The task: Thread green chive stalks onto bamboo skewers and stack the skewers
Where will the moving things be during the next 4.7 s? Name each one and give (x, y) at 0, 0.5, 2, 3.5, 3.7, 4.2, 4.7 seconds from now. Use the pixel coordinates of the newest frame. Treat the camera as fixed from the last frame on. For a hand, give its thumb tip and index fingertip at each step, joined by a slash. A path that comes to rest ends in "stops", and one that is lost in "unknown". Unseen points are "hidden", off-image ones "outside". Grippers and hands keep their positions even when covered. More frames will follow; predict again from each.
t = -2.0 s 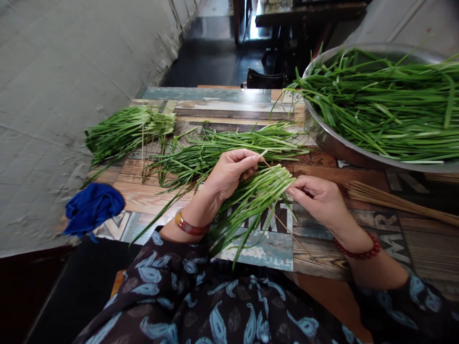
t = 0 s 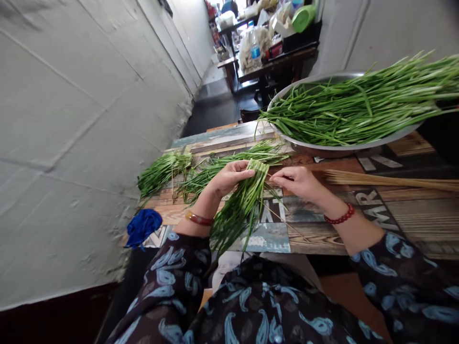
bamboo skewer threaded with chives: (247, 193) (235, 193) (157, 179) (163, 165) stops
left hand: (258, 175)/(260, 173) (243, 183)/(244, 182) (206, 234)/(210, 235) (220, 215)/(223, 212) (251, 209)/(254, 207) (260, 205)/(259, 206) (255, 202)/(256, 206)
right hand: (273, 180)/(270, 184) (274, 184)/(269, 185) (165, 178)/(166, 182) (331, 195)/(324, 193) (309, 220)/(305, 221) (298, 222)/(299, 226) (305, 218)/(302, 214)

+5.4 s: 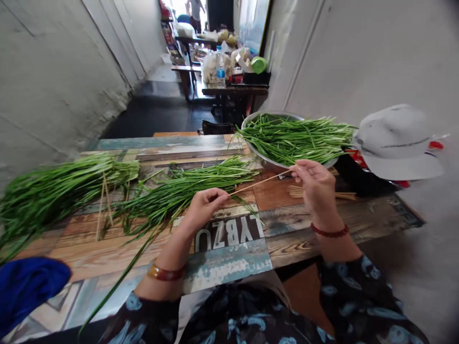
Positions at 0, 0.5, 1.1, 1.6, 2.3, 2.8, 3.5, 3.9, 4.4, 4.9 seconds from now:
bamboo skewer: (261, 182) (263, 212) (288, 221) (281, 213) (266, 216) (261, 214) stops
green chive stalk: hidden hidden (250, 208) (253, 220) (230, 186) (232, 188) (234, 188) (234, 188) (234, 189) (234, 193)
left hand: (231, 195)/(229, 200) (241, 206)/(232, 215) (251, 210)/(254, 207) (255, 221)/(255, 224) (236, 187)/(231, 190) (235, 188)/(231, 194) (236, 190)/(232, 193) (237, 190)/(232, 193) (237, 191)/(232, 195) (238, 197)/(234, 201)
right hand: (296, 167)/(295, 163) (276, 210)/(269, 210) (274, 193)/(271, 193) (263, 185)/(258, 185) (246, 196)/(237, 194) (241, 200)/(233, 198) (242, 199)/(232, 198) (242, 199)/(232, 198) (242, 200)/(232, 200) (240, 201)/(239, 207)

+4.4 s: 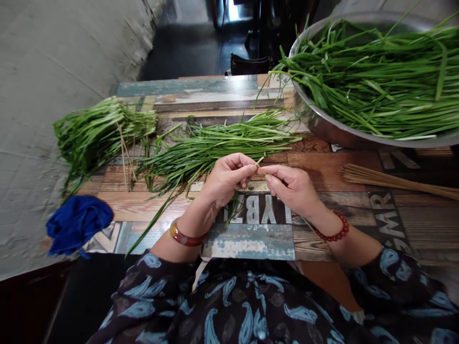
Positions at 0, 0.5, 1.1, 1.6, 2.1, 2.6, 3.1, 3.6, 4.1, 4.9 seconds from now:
green chive stalk: hidden hidden hidden hidden hidden (257, 137) (257, 150) (252, 156) stops
left hand: (262, 167)/(254, 170) (262, 174)/(255, 178) (256, 166)/(252, 169) (260, 165)/(251, 172) (245, 153)/(248, 151) (257, 140)/(256, 141) (256, 157)/(254, 155) (254, 162)/(253, 164) stops
right hand: (267, 177)/(254, 175) (264, 179)/(261, 186) (262, 177)/(259, 184) (261, 177)/(258, 184) (264, 171)/(260, 178) (270, 168)/(264, 175) (271, 169)/(262, 175) (265, 176)/(255, 177) stops

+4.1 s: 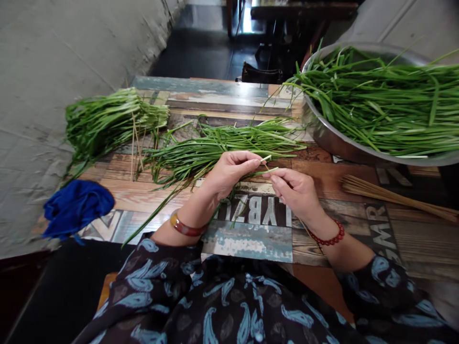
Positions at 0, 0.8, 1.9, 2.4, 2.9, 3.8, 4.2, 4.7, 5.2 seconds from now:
bamboo skewer: (294, 209) (294, 210) (294, 209) (295, 209) (293, 208) (294, 214) (293, 211) (293, 205) (299, 193)
green chive stalk: (268, 172) (268, 172) (268, 172) (266, 173) (263, 167) (262, 176) (262, 175) (268, 167) (289, 154)
green chive stalk: (263, 160) (262, 159) (262, 162) (266, 170) (263, 164) (261, 172) (261, 171) (266, 164) (289, 152)
green chive stalk: hidden hidden hidden hidden hidden hidden (271, 137) (268, 150) (267, 158)
left hand: (265, 163)/(264, 165) (265, 163)/(262, 166) (265, 165)/(264, 169) (269, 172)/(265, 179) (271, 171)/(264, 176) (271, 149)/(270, 150) (274, 146)/(268, 145) (268, 156)/(265, 160) (267, 163)/(263, 168)
right hand: (271, 178)/(261, 178) (271, 178)/(261, 178) (271, 179)/(262, 179) (270, 177)/(266, 184) (268, 178)/(265, 185) (272, 184)/(269, 194) (274, 185)/(271, 194) (277, 176)/(265, 177) (283, 164)/(281, 167)

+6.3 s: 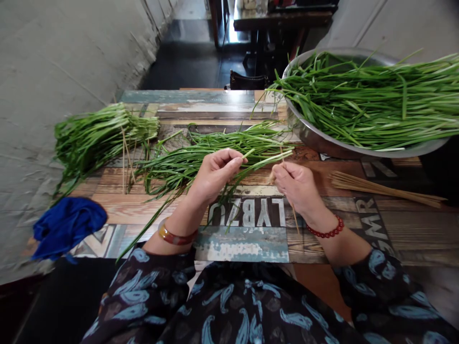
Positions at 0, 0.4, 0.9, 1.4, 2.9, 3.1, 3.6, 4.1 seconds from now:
bamboo skewer: (290, 191) (287, 207) (283, 211) (282, 211) (281, 209) (280, 210) (285, 208) (281, 211)
green chive stalk: (278, 158) (264, 169) (255, 175) (255, 175) (253, 170) (252, 168) (252, 168) (247, 176)
green chive stalk: (278, 156) (263, 168) (254, 174) (254, 174) (252, 168) (251, 166) (252, 166) (247, 174)
green chive stalk: (246, 155) (250, 158) (253, 164) (252, 163) (251, 166) (251, 164) (252, 164) (246, 171)
left hand: (247, 161)/(247, 166) (250, 163)/(249, 168) (255, 167)/(254, 172) (254, 166)/(254, 170) (255, 173)/(247, 184) (255, 170)/(249, 182) (256, 167)/(251, 179) (243, 199)/(241, 194)
right hand: (271, 168)/(272, 179) (267, 177)/(258, 188) (260, 182)/(251, 194) (259, 182)/(250, 194) (258, 182)/(253, 193) (257, 180)/(252, 192) (257, 179)/(253, 191) (258, 183)/(252, 197)

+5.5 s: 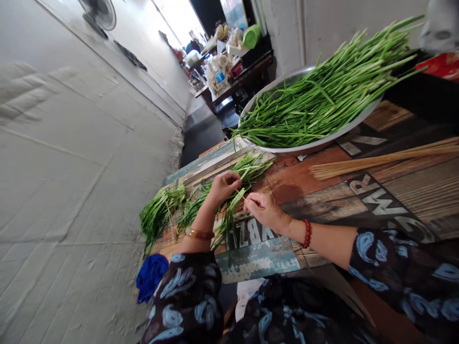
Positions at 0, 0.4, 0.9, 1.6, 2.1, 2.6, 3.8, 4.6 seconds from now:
bamboo skewer: (273, 225) (267, 225) (263, 225) (264, 226) (265, 225) (263, 227) (272, 227) (271, 227)
green chive stalk: (239, 196) (239, 202) (241, 205) stops
green chive stalk: (238, 194) (238, 200) (240, 204) stops
green chive stalk: (237, 192) (237, 198) (239, 203) stops
green chive stalk: (242, 177) (233, 192) (231, 199) (231, 200) (231, 201) (231, 202) (239, 201) (239, 202)
left hand: (244, 183)/(242, 183) (234, 198)/(238, 197) (231, 204)/(236, 202) (230, 203)/(238, 203) (232, 205)/(235, 207) (230, 206)/(236, 209) (236, 204)/(243, 207) (246, 183)/(247, 187)
right hand: (248, 202)/(247, 213) (245, 206)/(243, 215) (245, 211)/(242, 218) stops

